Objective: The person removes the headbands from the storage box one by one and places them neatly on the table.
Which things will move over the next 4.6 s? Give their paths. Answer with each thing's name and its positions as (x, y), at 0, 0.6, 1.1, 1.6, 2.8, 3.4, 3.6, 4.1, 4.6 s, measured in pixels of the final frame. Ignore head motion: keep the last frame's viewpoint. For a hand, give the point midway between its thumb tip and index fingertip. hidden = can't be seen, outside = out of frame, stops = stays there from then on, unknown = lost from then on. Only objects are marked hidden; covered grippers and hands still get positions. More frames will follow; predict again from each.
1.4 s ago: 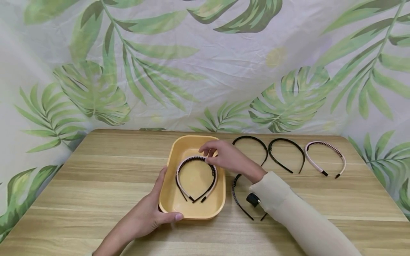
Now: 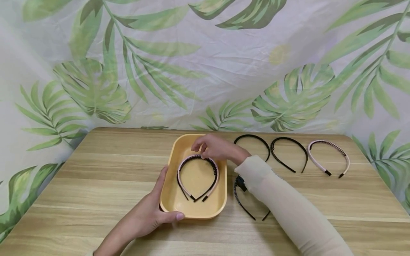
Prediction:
pink toothed headband: (198, 177) (198, 176) (198, 177) (198, 176) (197, 174) (197, 173) (198, 172) (200, 170) (207, 169)
right hand: (191, 153) (192, 155) (193, 155) (192, 153) (192, 152) (191, 150) (192, 149) (194, 146) (201, 144)

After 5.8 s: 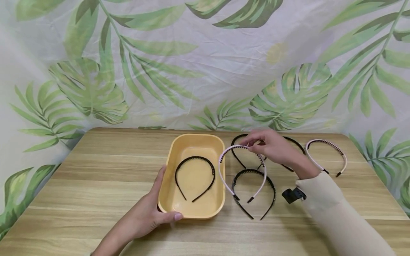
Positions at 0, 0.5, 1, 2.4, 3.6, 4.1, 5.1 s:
pink toothed headband: (243, 173) (265, 176) (284, 183) (301, 198) stops
right hand: (235, 145) (254, 149) (270, 156) (286, 171) (288, 172) (288, 172) (288, 168)

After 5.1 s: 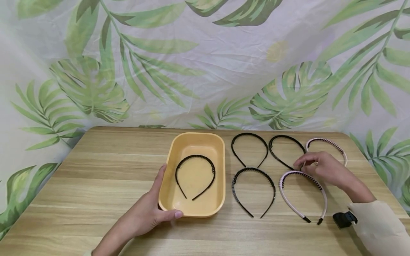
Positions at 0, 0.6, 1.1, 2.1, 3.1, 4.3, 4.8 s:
right hand: (288, 166) (282, 163) (272, 162) (247, 156) (215, 151) (193, 155) (191, 153)

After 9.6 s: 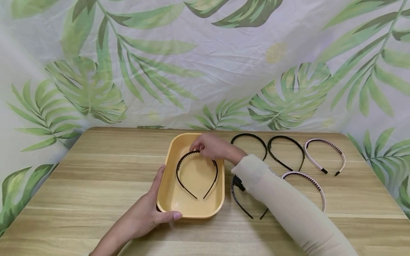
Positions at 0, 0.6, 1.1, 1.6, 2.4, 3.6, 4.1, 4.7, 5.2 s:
black toothed headband: (197, 174) (198, 170) (206, 169) (223, 170) (264, 177) (320, 189) (334, 196) (346, 201) (348, 200)
right hand: (189, 150) (191, 145) (199, 143) (215, 143) (251, 149) (302, 163) (316, 169) (327, 173) (330, 174)

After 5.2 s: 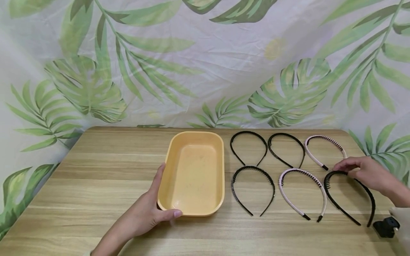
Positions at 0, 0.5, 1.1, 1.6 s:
right hand: (331, 171) (330, 171) (329, 171) (327, 160)

